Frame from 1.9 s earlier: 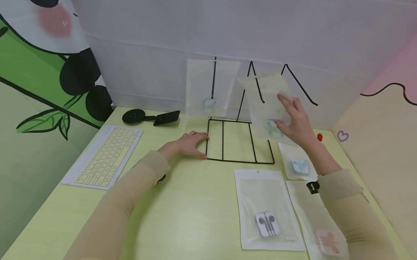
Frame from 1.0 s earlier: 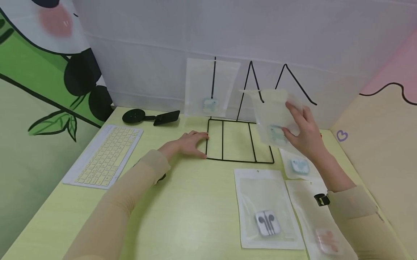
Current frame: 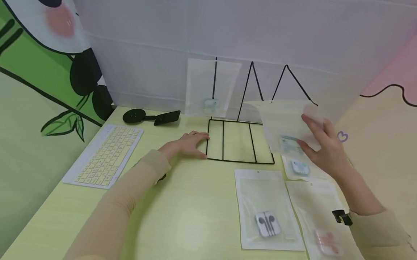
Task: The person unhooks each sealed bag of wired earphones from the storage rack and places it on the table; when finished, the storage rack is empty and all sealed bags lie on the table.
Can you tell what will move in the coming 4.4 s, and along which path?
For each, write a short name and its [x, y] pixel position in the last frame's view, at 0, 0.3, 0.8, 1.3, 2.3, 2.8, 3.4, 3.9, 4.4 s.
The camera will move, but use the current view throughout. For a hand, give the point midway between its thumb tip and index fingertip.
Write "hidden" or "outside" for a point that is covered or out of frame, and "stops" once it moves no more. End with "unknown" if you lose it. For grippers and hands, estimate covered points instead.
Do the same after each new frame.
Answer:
sealed bag of blue earphones: [290, 130] [292, 131] [305, 142] [306, 155] [278, 190] [258, 202] [238, 212] [225, 216] [218, 213]
right hand: [293, 129] [298, 135] [310, 147] [314, 159] [281, 181] [258, 191] [238, 199] [230, 204] [222, 201]

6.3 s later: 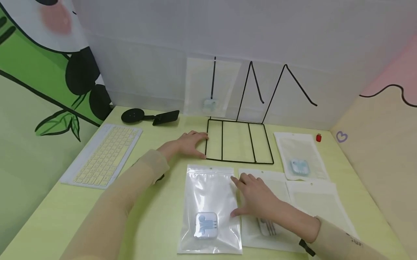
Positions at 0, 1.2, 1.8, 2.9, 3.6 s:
right hand: [226, 195] [262, 154] stops

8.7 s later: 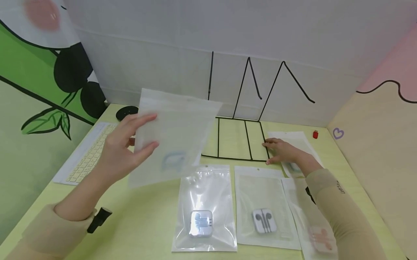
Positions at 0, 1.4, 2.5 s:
sealed bag of blue earphones: [173, 137] [140, 186] [142, 200]
left hand: [152, 132] [126, 169] [125, 189]

